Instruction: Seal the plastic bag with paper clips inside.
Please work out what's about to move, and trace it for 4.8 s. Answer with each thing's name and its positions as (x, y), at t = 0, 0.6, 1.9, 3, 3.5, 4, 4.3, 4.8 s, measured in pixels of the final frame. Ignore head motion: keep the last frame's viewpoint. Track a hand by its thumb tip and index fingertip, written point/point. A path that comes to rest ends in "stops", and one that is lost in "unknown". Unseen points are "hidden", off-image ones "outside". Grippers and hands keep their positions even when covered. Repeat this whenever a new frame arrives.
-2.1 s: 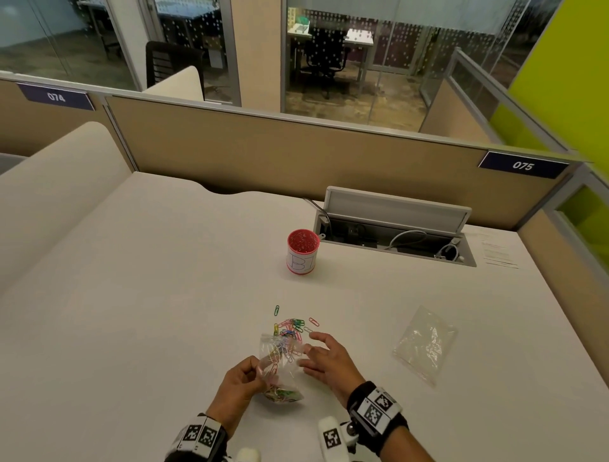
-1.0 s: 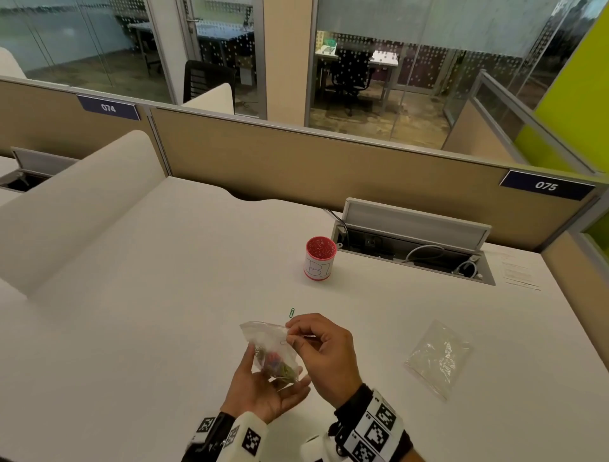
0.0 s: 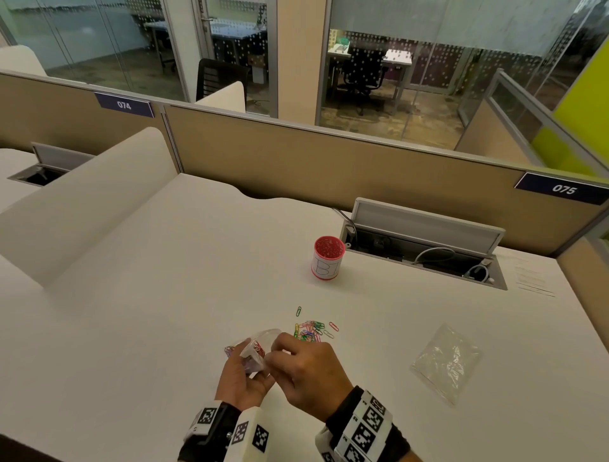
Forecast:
small clear zip bag of paper clips: (258, 351) (266, 357) (244, 345) (241, 346) (242, 348) (235, 344) (238, 346) (240, 351)
bunch of loose colored paper clips: (312, 331) (312, 331) (291, 337) (251, 324) (287, 338) (283, 345) (316, 346) (315, 354)
left hand: (256, 344)/(260, 341) (257, 348)/(262, 352) (231, 339)/(244, 345) (234, 343)/(246, 344) (234, 342)/(248, 347) (232, 337)/(247, 343) (234, 340)/(249, 346) (234, 345)/(250, 351)
right hand: (268, 371)/(268, 369) (278, 354)/(267, 328) (300, 334)/(300, 334) (241, 328)/(239, 324) (282, 305)/(280, 298) (272, 362)/(280, 322) (292, 384)/(294, 343) (300, 354)/(332, 317)

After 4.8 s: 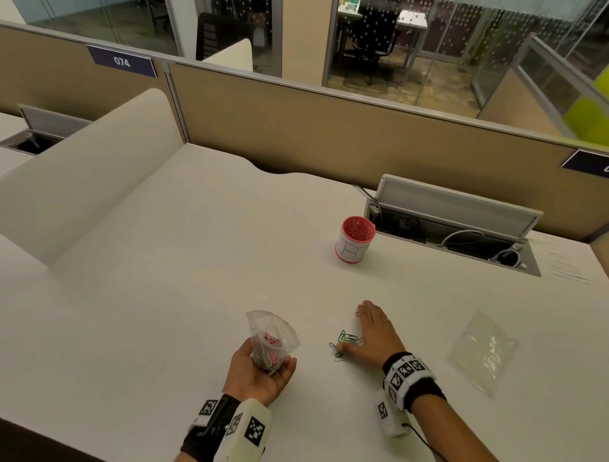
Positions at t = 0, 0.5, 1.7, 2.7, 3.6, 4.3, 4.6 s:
small clear zip bag of paper clips: (271, 341) (272, 343) (284, 349) (282, 347) (278, 345) stops
bunch of loose colored paper clips: (345, 342) (348, 352) (307, 321) (339, 354) (338, 352) (331, 359) (327, 362)
left hand: (264, 335)/(282, 341) (265, 337)/(284, 344) (274, 343)/(286, 345) (272, 341)/(287, 345) (268, 340)/(283, 345) (275, 340)/(288, 341) (268, 341)/(281, 344)
right hand: (332, 343)/(361, 304) (344, 374)/(364, 328) (305, 339)/(302, 333) (337, 324)/(330, 320) (345, 357)/(349, 361) (289, 337)/(288, 333) (324, 357)/(326, 356)

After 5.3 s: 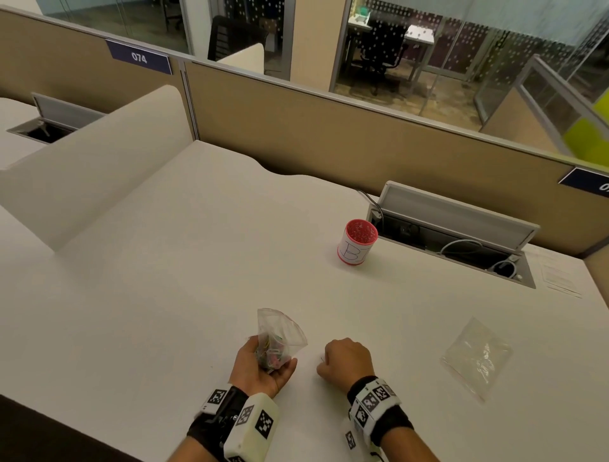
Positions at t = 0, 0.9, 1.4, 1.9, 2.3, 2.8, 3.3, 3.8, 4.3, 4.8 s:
small clear zip bag of paper clips: (278, 339) (289, 334) (344, 337) (372, 340) (376, 350) (374, 355) (375, 348) (376, 340) (381, 333) (387, 328)
left hand: (268, 335)/(281, 340) (274, 328)/(286, 337) (321, 318)/(322, 307) (354, 320)/(357, 315) (380, 321)/(378, 322) (376, 322)/(374, 324) (364, 313)/(367, 323) (354, 309)/(367, 317) (366, 307)/(375, 315) (380, 289)/(383, 294)
right hand: (324, 362)/(327, 367) (311, 327)/(315, 332) (373, 313)/(373, 319) (406, 321)/(407, 328) (392, 329)/(390, 315) (382, 325)/(381, 329) (402, 330)/(398, 334) (422, 328)/(419, 331) (428, 323)/(432, 329) (376, 364)/(374, 327)

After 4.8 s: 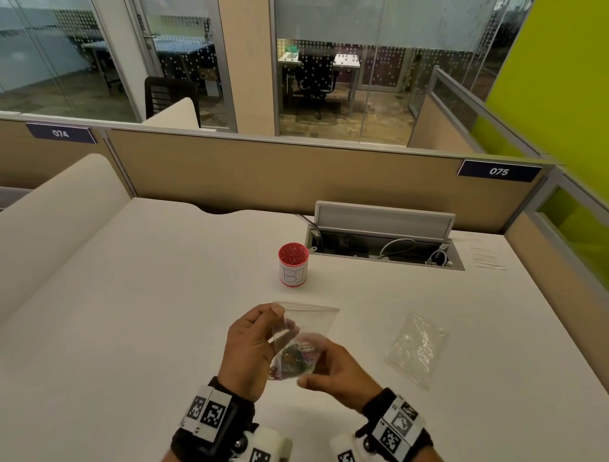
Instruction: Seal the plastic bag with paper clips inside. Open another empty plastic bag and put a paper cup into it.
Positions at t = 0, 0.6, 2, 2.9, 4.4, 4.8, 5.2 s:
small clear zip bag of paper clips: (300, 344) (298, 330) (298, 341) (284, 343) stops
empty clear zip bag: (418, 349) (418, 349) (413, 363) (331, 375) (306, 354) (305, 357) (302, 359)
left hand: (280, 310)/(283, 314) (284, 362)/(285, 353) (290, 371)/(286, 350) (319, 354)/(320, 353) (294, 334)/(298, 333) (289, 328)/(291, 330) (274, 320)/(282, 316)
right hand: (297, 381)/(296, 345) (295, 354)/(297, 345) (406, 388)/(407, 384) (343, 352)/(339, 367) (328, 344)/(328, 348) (339, 340)/(340, 346) (323, 359)/(317, 363)

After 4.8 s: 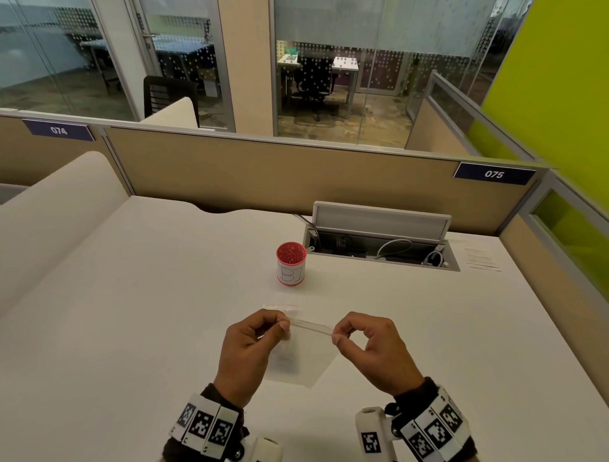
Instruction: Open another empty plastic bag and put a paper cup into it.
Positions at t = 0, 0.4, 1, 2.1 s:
left hand: (287, 324)/(288, 326) (272, 317)/(279, 313) (276, 348)/(287, 343) (289, 363)/(290, 349)
right hand: (336, 336)/(337, 343) (320, 356)/(314, 360) (332, 342)/(315, 339) (310, 354)/(312, 341)

